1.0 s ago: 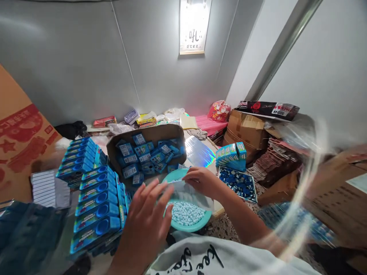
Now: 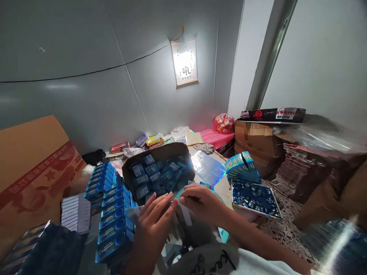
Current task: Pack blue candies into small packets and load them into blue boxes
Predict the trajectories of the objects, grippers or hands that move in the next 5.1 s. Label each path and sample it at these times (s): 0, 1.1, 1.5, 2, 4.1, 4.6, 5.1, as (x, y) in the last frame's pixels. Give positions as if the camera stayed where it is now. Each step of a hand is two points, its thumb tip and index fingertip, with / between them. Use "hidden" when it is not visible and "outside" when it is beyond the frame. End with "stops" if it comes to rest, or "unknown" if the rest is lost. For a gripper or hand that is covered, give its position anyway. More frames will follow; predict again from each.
holographic sticker sheet: (182, 215) (160, 208) (192, 224) (186, 221) (194, 221) (168, 185) (168, 191)
silver sticker strip: hidden hidden (123, 226) (118, 234) (120, 236) stops
left hand: (169, 209)/(179, 201) (166, 228)/(169, 232) (119, 222)/(112, 226) (113, 231)/(111, 234) unknown
right hand: (179, 199)/(185, 209) (179, 188)/(183, 196) (199, 197)/(199, 200) (120, 236)/(126, 234) (212, 212)/(212, 209) (184, 201)/(180, 196) (187, 194)/(185, 191)

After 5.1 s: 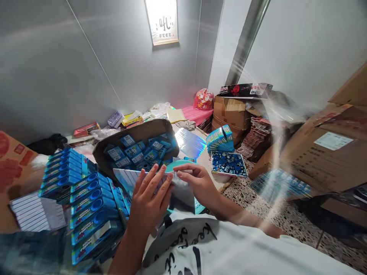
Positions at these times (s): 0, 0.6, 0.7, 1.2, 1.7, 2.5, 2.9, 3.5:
holographic sticker sheet: (166, 188) (175, 190) (167, 190) (167, 190) (167, 190) (167, 190) (185, 187) (199, 185)
silver sticker strip: hidden (130, 218) (97, 225) (89, 223) (89, 217) (99, 222) hidden hidden
left hand: (169, 187)/(174, 175) (121, 220)/(107, 228) (88, 229)/(70, 242) (72, 229)/(61, 241) (73, 222)/(59, 224) (84, 223)/(64, 218) unknown
right hand: (178, 174)/(175, 170) (195, 173)/(194, 171) (190, 177)/(188, 172) (92, 212)/(101, 208) (98, 212)/(99, 208) (112, 218)/(115, 208) (195, 183)/(192, 176) (210, 177)/(207, 174)

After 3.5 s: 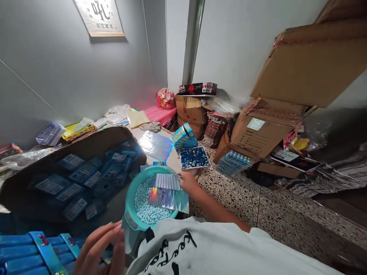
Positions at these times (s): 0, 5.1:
holographic sticker sheet: (169, 192) (146, 201)
right hand: (179, 179)/(176, 177) (154, 181)/(157, 189)

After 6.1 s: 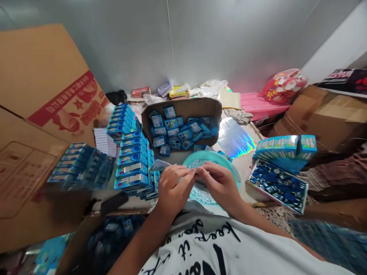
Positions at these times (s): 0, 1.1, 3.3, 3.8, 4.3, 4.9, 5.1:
holographic sticker sheet: (192, 182) (203, 180) (191, 178) (208, 177) (250, 175) (240, 182) (239, 182)
left hand: (194, 178)/(199, 173) (120, 208)/(119, 195) unknown
right hand: (199, 169)/(198, 178) (214, 182)/(217, 184) (201, 166)/(203, 167) (235, 172)/(230, 173) (252, 169)/(247, 167) (246, 179)/(242, 177) (247, 176)/(245, 179)

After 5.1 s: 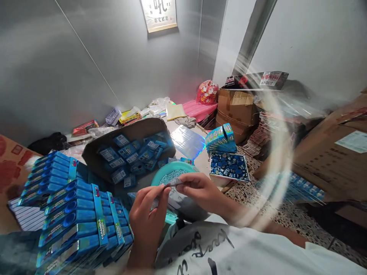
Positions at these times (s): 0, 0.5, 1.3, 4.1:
holographic sticker sheet: (175, 196) (176, 194) (176, 193) (176, 170)
right hand: (177, 188)/(178, 191) (177, 184)/(176, 188) (182, 173)/(181, 164) (185, 165)/(182, 166)

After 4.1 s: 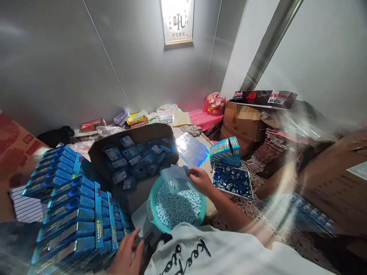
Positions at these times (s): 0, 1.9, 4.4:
holographic sticker sheet: (179, 179) (170, 198) (170, 197)
left hand: (138, 239)/(142, 229) (160, 222)/(158, 218) (150, 239)/(152, 221)

